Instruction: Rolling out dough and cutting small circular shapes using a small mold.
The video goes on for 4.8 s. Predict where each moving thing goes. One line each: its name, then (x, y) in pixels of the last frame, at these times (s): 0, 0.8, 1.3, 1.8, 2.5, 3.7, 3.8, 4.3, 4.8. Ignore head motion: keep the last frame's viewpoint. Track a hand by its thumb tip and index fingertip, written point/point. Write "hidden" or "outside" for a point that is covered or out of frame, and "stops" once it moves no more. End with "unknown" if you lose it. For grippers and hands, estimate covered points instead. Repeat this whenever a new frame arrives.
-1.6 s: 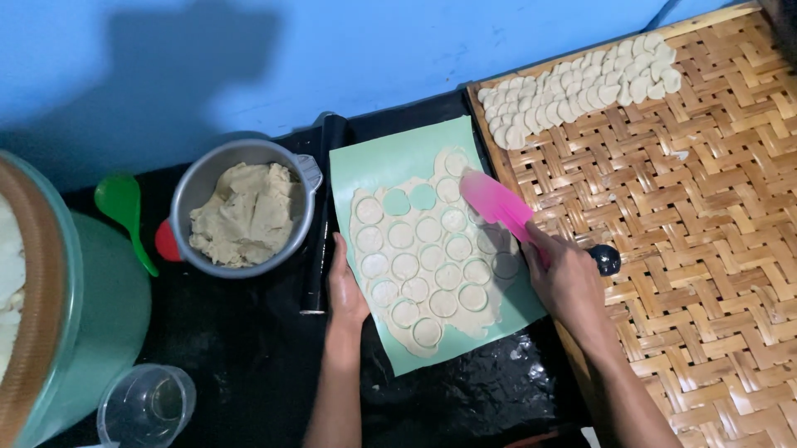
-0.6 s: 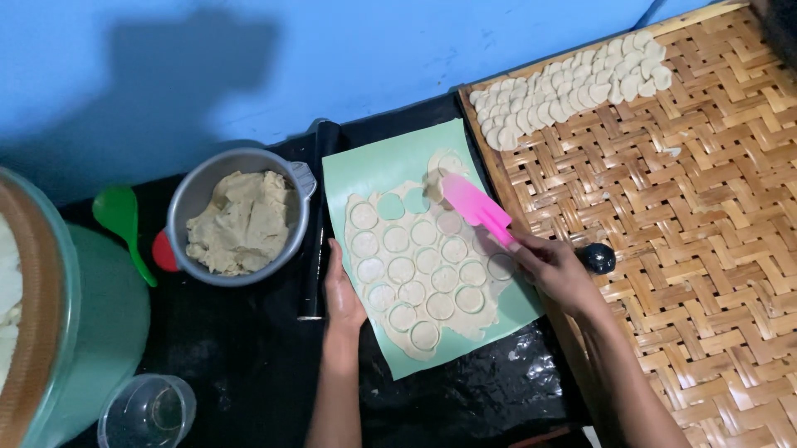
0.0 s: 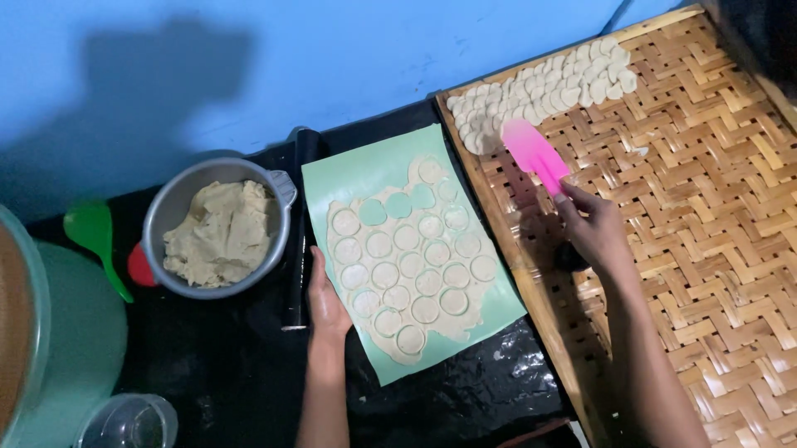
pink spatula: (539, 158) (546, 163) (455, 211) (404, 229) (400, 228) (444, 200) (474, 185) (545, 156) (552, 156)
small dough disc: (508, 131) (494, 143) stops
small dough disc: (345, 221) (345, 221) (345, 221) (345, 221) (345, 221) (403, 180) (433, 163) (508, 130) (515, 134)
right hand: (559, 199)/(561, 186) (561, 197)/(568, 180) (489, 248)/(489, 225) (440, 267)/(436, 240) (432, 264)/(431, 240) (481, 246)/(470, 233) (507, 234)/(496, 223) (569, 194)/(565, 185) (571, 193)/(575, 182)

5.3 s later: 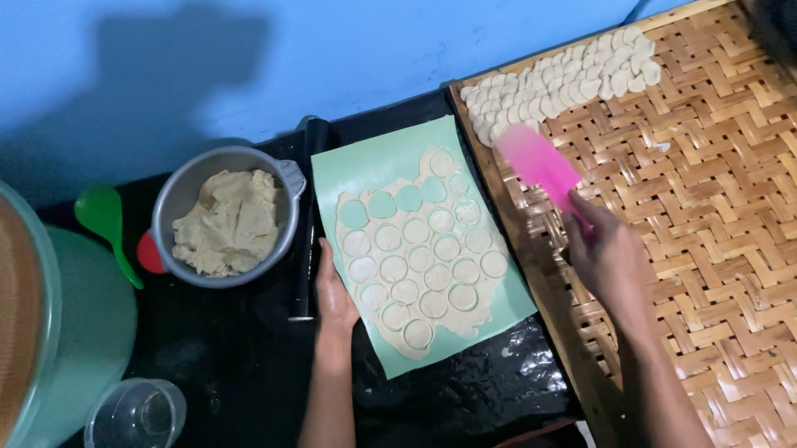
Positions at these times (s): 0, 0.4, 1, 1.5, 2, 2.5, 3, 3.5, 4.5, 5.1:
pink spatula: (545, 167) (519, 219) (518, 225) (503, 229) (554, 173) (573, 143) (592, 147) (500, 183) (490, 193) (493, 196)
small dough disc: (467, 212) (467, 212) (467, 212) (466, 213) (523, 131) (540, 115) (543, 125) stops
right hand: (572, 213)/(579, 190) (544, 260)/(546, 233) (541, 268)/(544, 248) (537, 269)/(540, 253) (576, 227)/(572, 212) (589, 184)/(595, 171) (605, 193)/(614, 168) (522, 223)/(525, 201) (515, 238)/(515, 212) (517, 244)/(518, 218)

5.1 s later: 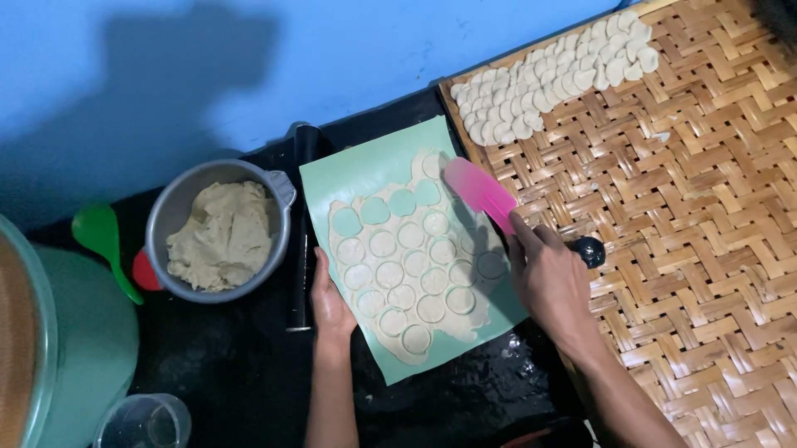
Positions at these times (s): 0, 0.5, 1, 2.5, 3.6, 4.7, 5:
pink spatula: (486, 194) (497, 190) (488, 187) (574, 134) (492, 223) (474, 234) (528, 187)
small dough disc: (433, 165) (433, 165) (433, 165) (547, 104) (534, 116) stops
small dough disc: (436, 223) (436, 223) (436, 223) (436, 223) (436, 223) (430, 217) (489, 155)
right hand: (512, 241)/(512, 215) (519, 236)/(522, 209) (510, 227)/(510, 206) (593, 178)/(589, 167) (522, 267)/(525, 244) (516, 275)/(508, 256) (560, 239)/(553, 224)

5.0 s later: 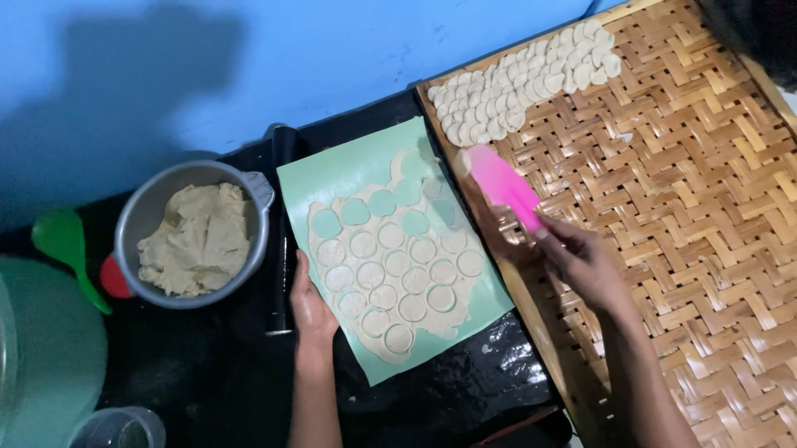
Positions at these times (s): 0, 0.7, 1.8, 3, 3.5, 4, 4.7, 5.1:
pink spatula: (508, 189) (561, 134) (410, 233) (381, 255) (378, 257) (504, 158) (560, 122) (584, 129)
small dough disc: (470, 158) (530, 108) (521, 116) stops
small dough disc: (331, 253) (331, 253) (331, 253) (331, 253) (334, 245) (464, 124) (537, 98) (527, 108)
right hand: (540, 240)/(533, 225) (576, 174)/(583, 160) (453, 271)/(445, 243) (425, 295)/(416, 266) (424, 293)/(411, 273) (533, 213)/(524, 196) (578, 165)/(581, 152) (593, 173)/(600, 153)

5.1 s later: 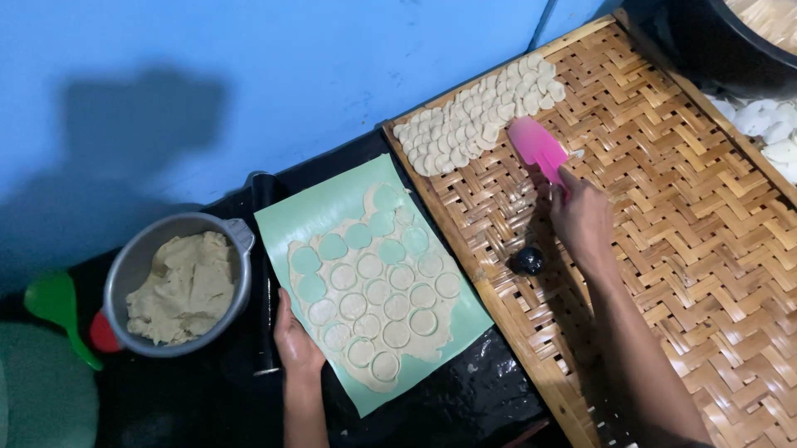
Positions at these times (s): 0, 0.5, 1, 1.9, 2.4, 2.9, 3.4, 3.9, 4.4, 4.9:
pink spatula: (542, 151) (445, 218) (413, 253) (410, 252) (413, 244) (411, 254) (408, 258) (409, 253) (384, 289) (385, 287)
green mat with cut dough sheet: (374, 283) (371, 273) (366, 263) stops
left hand: (281, 291)/(304, 266) (275, 277)/(304, 254) (271, 269)/(300, 246) stops
right hand: (555, 190)/(559, 172) (487, 258)/(484, 233) (452, 295)/(447, 268) (455, 293)/(446, 267) (451, 285)/(443, 259) (451, 294)/(444, 268) (447, 292)/(443, 274) (449, 293)/(444, 272) (424, 319)/(422, 302) (424, 319)/(422, 302)

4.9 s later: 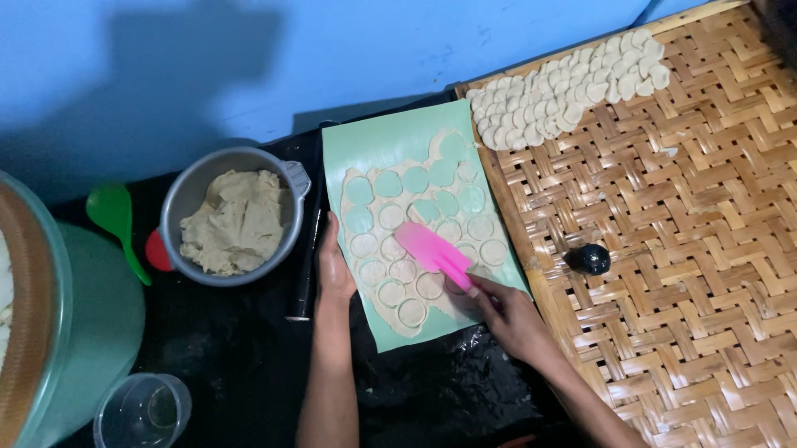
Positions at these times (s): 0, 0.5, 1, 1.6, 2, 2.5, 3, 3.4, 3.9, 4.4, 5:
pink spatula: (437, 254) (462, 231) (447, 232) (447, 228) (445, 227) (444, 228) (436, 233) (433, 235) (588, 154) (619, 130) (645, 141)
small dough disc: (391, 217) (391, 217) (391, 217) (391, 217) (391, 217) (391, 217) (394, 216) (392, 215) (559, 121) (596, 100) (591, 113)
right hand: (472, 293)/(471, 277) (486, 277)/(487, 261) (483, 281)/(478, 252) (479, 278)/(478, 246) (477, 277)/(476, 245) (479, 276)/(474, 246) (471, 275)/(468, 253) (473, 277)/(462, 260) (604, 211)/(599, 196) (632, 174)/(639, 164) (647, 185)/(655, 169)

